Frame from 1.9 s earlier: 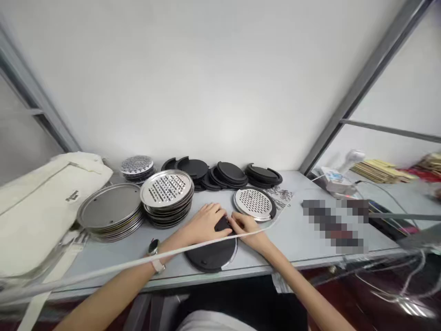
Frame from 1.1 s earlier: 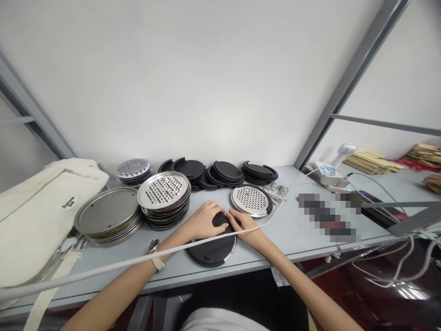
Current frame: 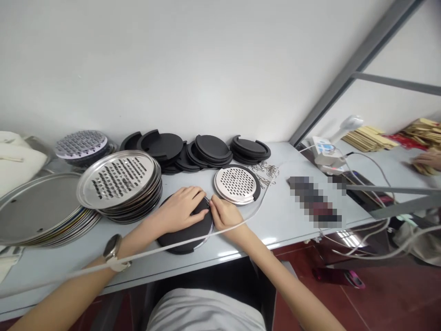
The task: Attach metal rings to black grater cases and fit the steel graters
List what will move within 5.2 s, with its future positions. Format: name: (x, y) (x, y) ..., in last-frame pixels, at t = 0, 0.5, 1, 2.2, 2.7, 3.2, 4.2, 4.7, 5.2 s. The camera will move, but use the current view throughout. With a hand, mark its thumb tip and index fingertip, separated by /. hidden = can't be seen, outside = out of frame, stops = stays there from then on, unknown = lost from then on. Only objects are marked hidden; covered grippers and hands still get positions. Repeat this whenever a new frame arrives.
right hand: (212, 203)/(210, 208) (212, 205)/(210, 212) (211, 205)/(213, 215) (209, 206)/(213, 216) (210, 206)/(217, 215) (210, 205)/(212, 213) (210, 206)/(211, 215) (210, 207)/(208, 213) (211, 208)/(207, 212)

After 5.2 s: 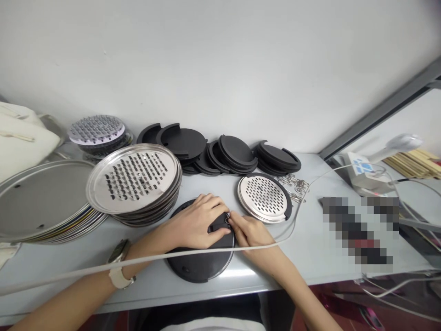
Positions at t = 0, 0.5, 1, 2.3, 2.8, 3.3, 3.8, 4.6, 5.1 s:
left hand: (228, 229)/(229, 219) (228, 231)/(231, 218) (226, 229)/(235, 220) (228, 227)/(232, 221) (228, 228)/(230, 224) (228, 228)/(229, 224) (228, 227)/(228, 226) (226, 228)/(240, 210) (227, 229)/(242, 215)

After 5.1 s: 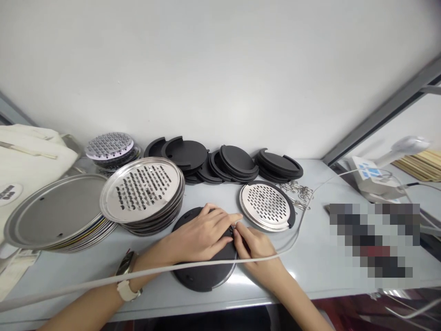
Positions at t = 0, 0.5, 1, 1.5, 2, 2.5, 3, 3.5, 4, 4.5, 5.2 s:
left hand: (229, 237)/(243, 223) (229, 236)/(242, 222) (230, 237)/(241, 226) (230, 236)/(240, 228) (230, 236)/(241, 227) (230, 236)/(240, 230) (228, 235)/(239, 227) (229, 236)/(237, 230) (230, 236)/(237, 231) (229, 235)/(241, 228) (230, 234)/(237, 232)
right hand: (237, 233)/(233, 237) (238, 234)/(233, 239) (238, 235)/(233, 240) (237, 236)/(235, 244) (236, 236)/(235, 245) (237, 238)/(237, 246) (236, 238)/(238, 249) (236, 239)/(240, 248) (236, 239)/(238, 247) (236, 236)/(234, 242) (237, 235)/(234, 242)

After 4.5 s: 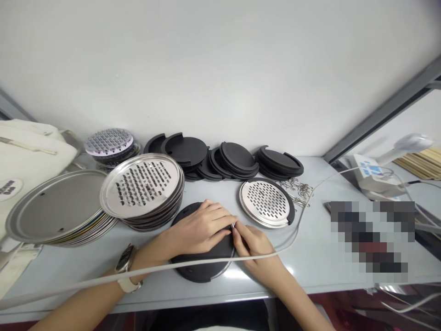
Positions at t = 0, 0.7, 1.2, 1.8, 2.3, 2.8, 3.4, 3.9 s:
left hand: (228, 231)/(240, 224) (229, 230)/(236, 228) (227, 230)/(239, 211) (228, 229)/(239, 216) (230, 230)/(239, 221) (227, 229)/(238, 219) (227, 229)/(235, 224) (226, 229)/(234, 225)
right hand: (235, 232)/(233, 238) (236, 231)/(233, 238) (236, 232)/(235, 241) (236, 230)/(235, 240) (233, 232)/(237, 246) (234, 232)/(238, 245) (234, 232)/(235, 242) (235, 232)/(234, 239)

